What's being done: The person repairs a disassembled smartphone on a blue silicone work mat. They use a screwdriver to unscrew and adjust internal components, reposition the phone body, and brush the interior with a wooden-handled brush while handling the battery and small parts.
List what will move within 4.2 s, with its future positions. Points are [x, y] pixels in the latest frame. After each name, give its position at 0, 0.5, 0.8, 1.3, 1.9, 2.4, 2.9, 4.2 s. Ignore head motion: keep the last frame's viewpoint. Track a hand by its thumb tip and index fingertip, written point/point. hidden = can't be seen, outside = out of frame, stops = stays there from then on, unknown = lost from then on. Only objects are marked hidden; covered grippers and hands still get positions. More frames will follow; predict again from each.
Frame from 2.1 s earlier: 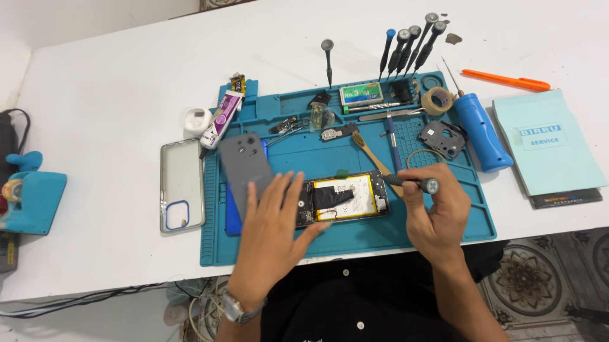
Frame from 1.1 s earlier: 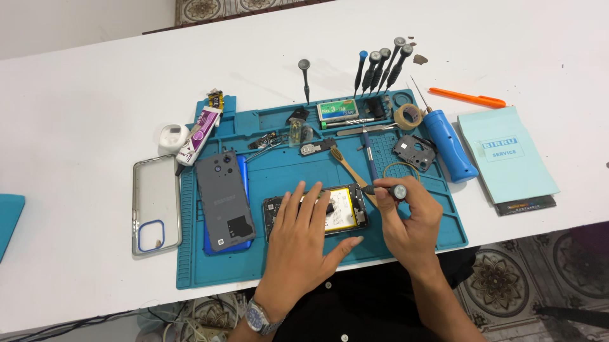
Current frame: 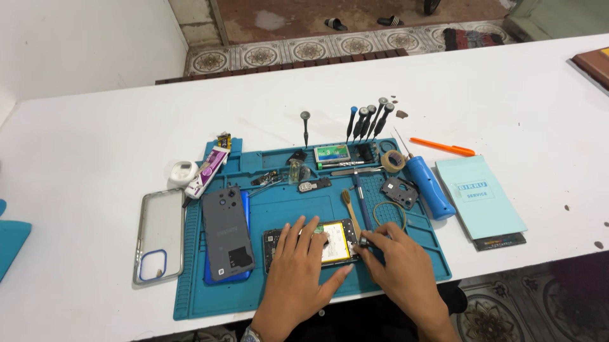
black precision screwdriver with silver cap: [367, 243] [373, 236] [360, 223] [327, 236] [320, 251] [331, 250] [340, 252] [350, 252]
wooden-handled brush: [354, 219] [350, 218] [337, 202] [304, 224] [292, 243] [300, 241] [308, 241] [314, 245]
left hand: [348, 268]/[321, 238] [348, 264]/[323, 235] [345, 267]/[334, 242] [345, 274]/[334, 269] [344, 313]/[326, 299] [344, 310]/[322, 299] [354, 314]/[328, 302] [358, 327]/[327, 306]
right hand: [360, 252]/[364, 233] [368, 241]/[371, 222] [357, 228]/[353, 212] [335, 238]/[319, 222] [324, 252]/[304, 237] [334, 250]/[315, 237] [343, 252]/[326, 241] [344, 258]/[327, 240]

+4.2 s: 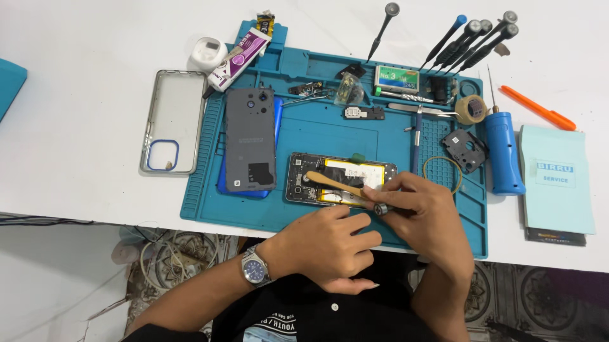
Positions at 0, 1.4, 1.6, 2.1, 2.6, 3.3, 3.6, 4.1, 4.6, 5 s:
black precision screwdriver with silver cap: [383, 208] [382, 199] [379, 208] [384, 207] [428, 175] [443, 197] [441, 177] [423, 173] [408, 185] [403, 182]
wooden-handled brush: [343, 187] [346, 173] [339, 181] [344, 179] [403, 140] [387, 150] stops
left hand: [370, 287]/[341, 256] [370, 288]/[344, 257] [371, 288]/[346, 255] [371, 290]/[347, 257] [388, 261]/[368, 244] [387, 258]/[371, 243] [383, 255]/[362, 239] [381, 249]/[355, 238] stops
right hand: [373, 212]/[362, 187] [375, 195]/[366, 173] [373, 203]/[359, 183] [376, 204]/[362, 180] [418, 168]/[425, 148] [439, 185]/[430, 187] [429, 165]/[425, 177] [400, 171]/[433, 153] [393, 185]/[421, 168] [385, 185]/[418, 157]

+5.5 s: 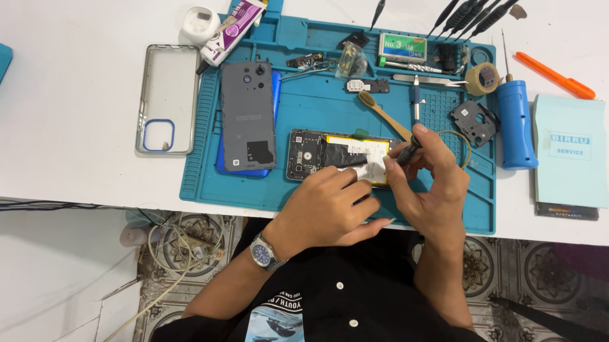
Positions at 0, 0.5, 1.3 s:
black precision screwdriver with silver cap: [407, 152] [411, 151] [441, 139]
right hand: [388, 159]/[420, 124] [395, 156]/[424, 128] [420, 143]/[463, 119]

